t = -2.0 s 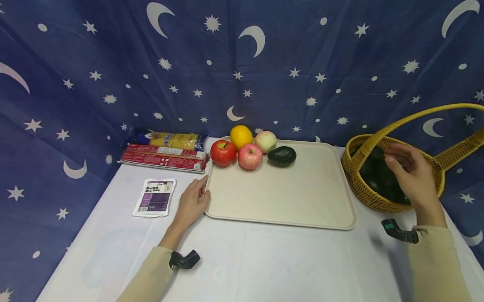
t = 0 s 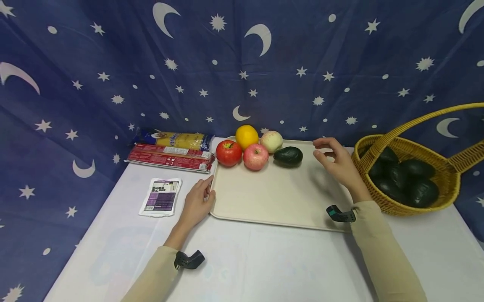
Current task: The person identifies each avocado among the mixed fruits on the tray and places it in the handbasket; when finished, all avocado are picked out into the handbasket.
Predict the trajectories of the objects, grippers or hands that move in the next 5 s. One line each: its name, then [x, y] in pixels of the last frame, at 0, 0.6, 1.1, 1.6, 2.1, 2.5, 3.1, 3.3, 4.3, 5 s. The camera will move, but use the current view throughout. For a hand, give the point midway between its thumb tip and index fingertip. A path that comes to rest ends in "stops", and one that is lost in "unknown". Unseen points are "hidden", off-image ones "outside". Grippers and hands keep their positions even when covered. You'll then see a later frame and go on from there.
dark green avocado: [288, 156] [288, 156] [288, 155] [291, 159] [303, 166] [310, 170] [325, 174] [329, 173] [350, 168] [384, 165]
right hand: [313, 147] [294, 147] [283, 155] [286, 159] [297, 165] [306, 169] [320, 172] [324, 171] [344, 166] [379, 162]

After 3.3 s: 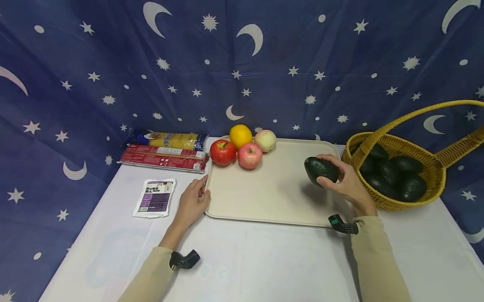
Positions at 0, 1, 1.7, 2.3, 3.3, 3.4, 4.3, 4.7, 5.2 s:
dark green avocado: [321, 170] [341, 165] [374, 162] [390, 161] [395, 171] [396, 171] [389, 166] stops
right hand: [317, 168] [336, 163] [369, 159] [388, 156] [391, 163] [392, 161] [381, 159] [382, 164] [382, 166]

